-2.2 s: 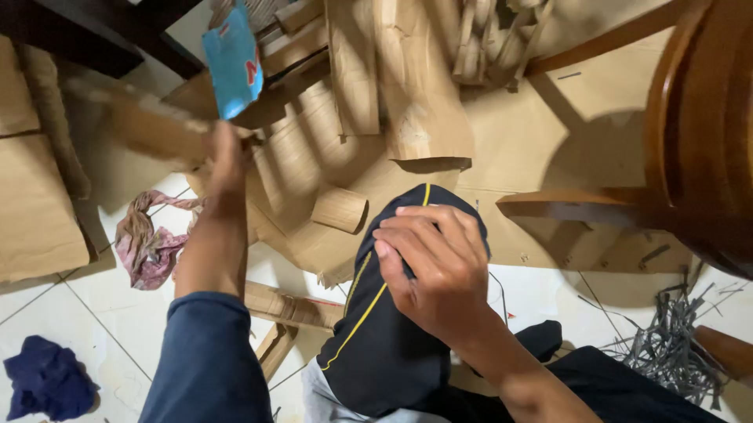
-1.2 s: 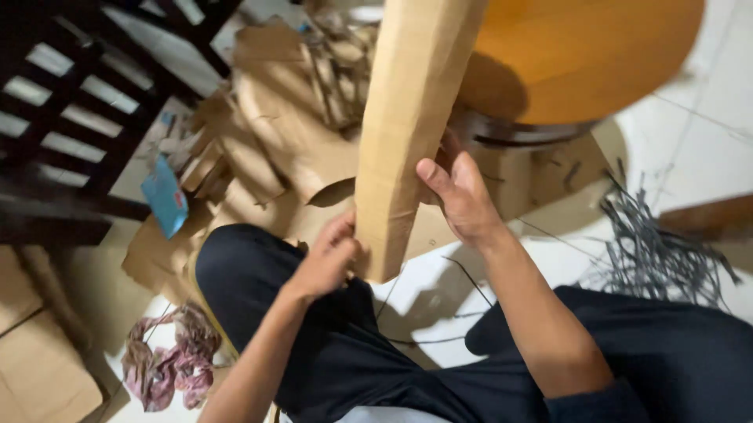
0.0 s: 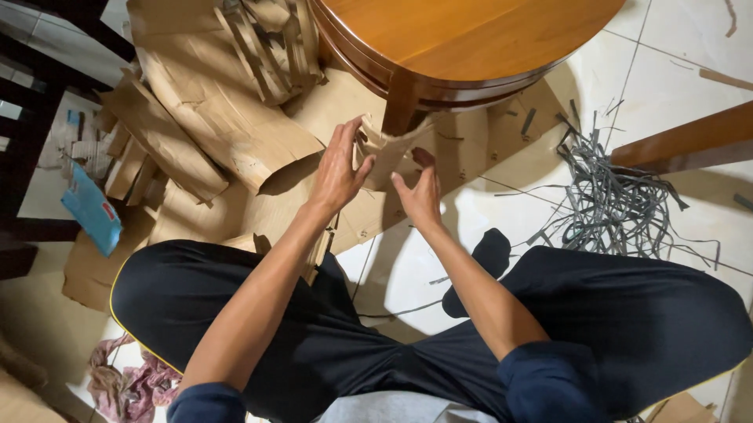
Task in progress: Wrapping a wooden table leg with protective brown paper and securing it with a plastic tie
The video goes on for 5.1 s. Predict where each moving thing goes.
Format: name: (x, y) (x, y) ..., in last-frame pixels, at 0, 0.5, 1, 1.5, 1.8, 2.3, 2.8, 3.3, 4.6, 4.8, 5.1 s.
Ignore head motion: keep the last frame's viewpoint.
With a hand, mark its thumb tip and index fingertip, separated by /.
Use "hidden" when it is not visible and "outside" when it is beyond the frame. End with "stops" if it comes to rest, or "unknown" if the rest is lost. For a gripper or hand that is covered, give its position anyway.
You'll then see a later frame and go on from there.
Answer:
brown cardboard wrapping sheet: (386, 155) (385, 137) (391, 125) (392, 124) (397, 124) (409, 128) (403, 134) (405, 141) (390, 158) (392, 153) (386, 147)
left hand: (372, 158)/(364, 116) (365, 133)/(352, 103) (419, 118)/(355, 84) (407, 116)/(378, 92) (408, 118)/(391, 92) (424, 132)/(398, 98) (427, 139)/(403, 107) (427, 144)/(403, 106) (402, 174)/(384, 146) stops
right hand: (392, 178)/(419, 158) (388, 176)/(410, 151) (369, 192)/(388, 155) (409, 158)/(427, 135) (404, 146)/(421, 129) (407, 171)/(420, 160) (381, 178)/(398, 161) (382, 178)/(397, 161) (389, 176)/(397, 161) (404, 179)/(406, 180) (381, 149)/(402, 154)

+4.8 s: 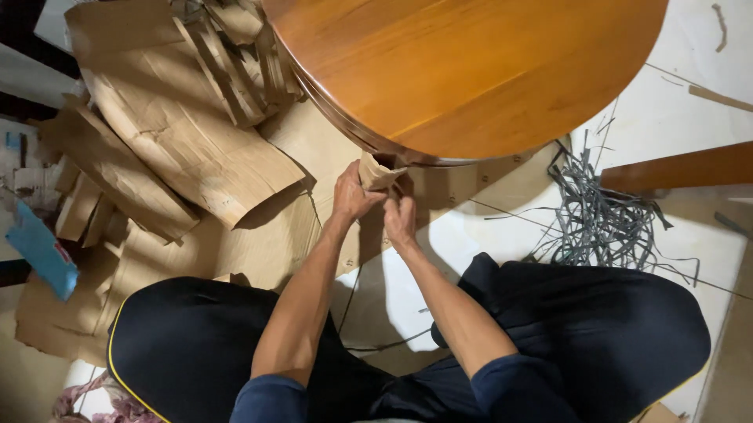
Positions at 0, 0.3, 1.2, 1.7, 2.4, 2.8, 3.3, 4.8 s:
brown cardboard wrapping sheet: (376, 175) (371, 170) (381, 157) (383, 164) (373, 166) (375, 165) (372, 166) (386, 177)
left hand: (387, 195)/(369, 168) (387, 194)/(368, 169) (398, 175)/(376, 128) (394, 172)/(371, 131) (391, 175)/(369, 157) (392, 175)/(370, 159) (393, 183)/(371, 147) (408, 188)/(382, 155)
right hand: (390, 204)/(392, 202) (365, 176)/(388, 176) (366, 172)/(382, 159) (369, 174)/(377, 170) (371, 177)/(377, 165) (377, 171)/(378, 153) (385, 170)/(380, 169) (351, 197)/(370, 184)

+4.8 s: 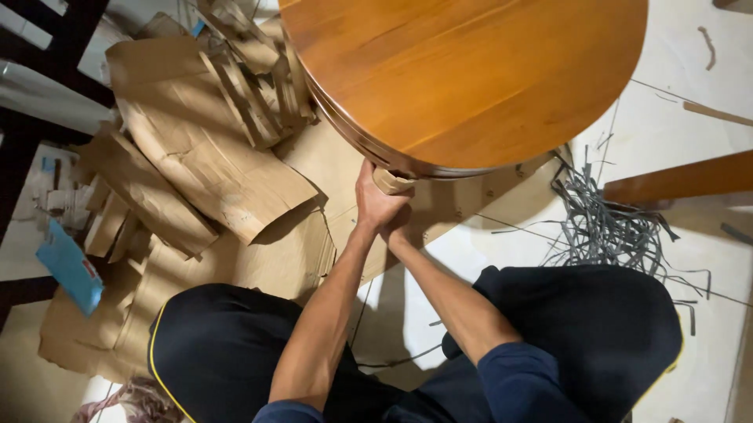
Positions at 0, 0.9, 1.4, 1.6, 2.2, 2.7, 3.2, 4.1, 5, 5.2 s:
brown cardboard wrapping sheet: (392, 183) (388, 171) (377, 173) (389, 167) (386, 175) (404, 181) (404, 170) (395, 163) (391, 160) (389, 166)
thin gray plastic tie: hidden hidden hidden hidden hidden hidden (574, 206) (420, 167) hidden hidden
left hand: (413, 192)/(388, 162) (395, 185)/(376, 158) (406, 183)/(358, 151) (402, 174)/(370, 141) (402, 170)/(380, 137) (423, 169)/(411, 147) (417, 163)/(402, 137) (414, 156)/(379, 127) (406, 157)/(380, 127) (400, 176)/(374, 140)
right hand: (359, 204)/(377, 192) (358, 175)/(382, 153) (371, 184)/(389, 173) (363, 174)/(379, 171) (472, 228)/(488, 218) (528, 249)/(536, 250) (586, 196)/(587, 197) (421, 168)/(422, 150) (384, 183)/(406, 163) (383, 188)/(401, 170)

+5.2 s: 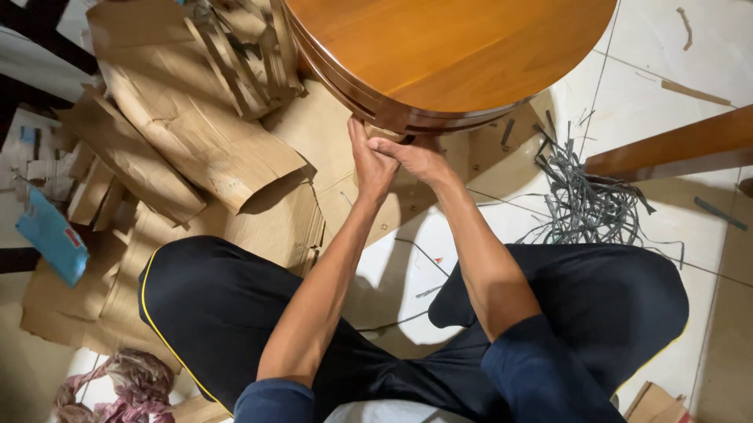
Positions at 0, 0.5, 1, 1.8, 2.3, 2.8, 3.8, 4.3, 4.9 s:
brown cardboard wrapping sheet: (381, 135) (375, 157) (369, 163) (371, 165) (370, 145) stops
thin gray plastic tie: hidden hidden hidden (358, 141) (375, 164) (381, 164) (386, 153) (388, 158) (384, 153)
left hand: (392, 146)/(366, 109) (356, 147)/(360, 123) (355, 114)/(362, 115) (352, 134)/(353, 142) (367, 149)/(366, 156) (375, 157)/(378, 160) (378, 157)/(378, 156) (376, 159)/(379, 149) (376, 160)/(376, 158)
right hand: (376, 156)/(393, 142) (372, 150)/(381, 142) (366, 152)/(375, 146) (363, 143)/(387, 171) (384, 165)/(382, 166) (376, 182)/(368, 183) (390, 165)/(388, 160) (381, 163)/(379, 167) (394, 143)/(397, 149)

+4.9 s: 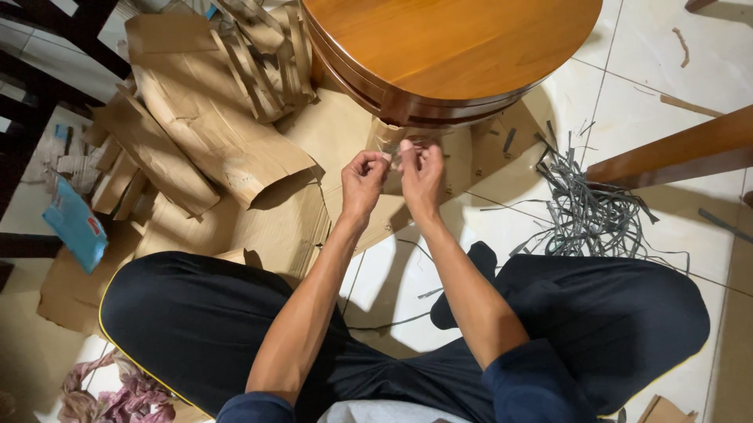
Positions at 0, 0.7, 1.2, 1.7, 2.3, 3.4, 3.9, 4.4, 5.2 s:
thin gray plastic tie: (395, 153) (385, 165) (385, 162) (387, 156) (392, 155) (392, 153) (387, 152) stops
right hand: (405, 143)/(408, 150) (390, 154)/(389, 158) (387, 152)/(391, 153) (389, 156)/(391, 155) (398, 156)/(401, 160) (397, 156)/(399, 152) (393, 154)/(392, 152) stops

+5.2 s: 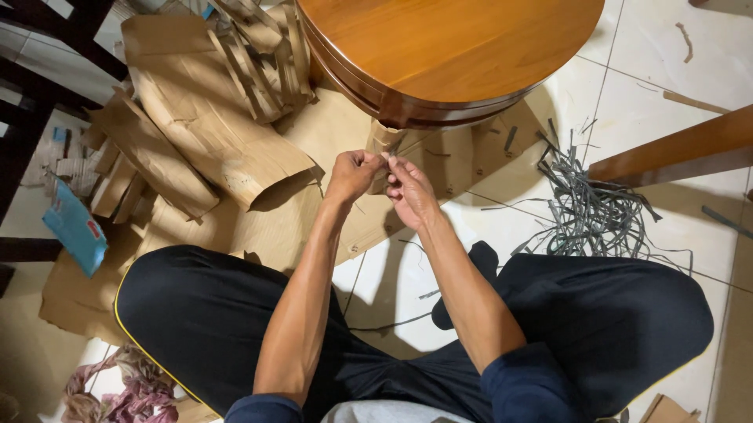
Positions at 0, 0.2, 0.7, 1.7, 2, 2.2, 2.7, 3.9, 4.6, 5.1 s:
left hand: (383, 160)/(381, 167) (383, 160)/(381, 167) (376, 164)/(376, 167) (379, 170)/(377, 174) (386, 174)/(383, 169) (381, 172)/(381, 169) (372, 159)/(371, 160) (372, 160)/(371, 162) (365, 153)/(358, 143) (387, 152)/(382, 158)
right hand: (388, 157)/(389, 158) (389, 155)/(388, 156) (393, 156)/(390, 164) (391, 157)/(390, 162) (416, 152)/(412, 153) (430, 152)/(427, 154) (432, 117)/(432, 113) (406, 144)/(402, 152) (409, 150)/(426, 163) (411, 146)/(422, 161)

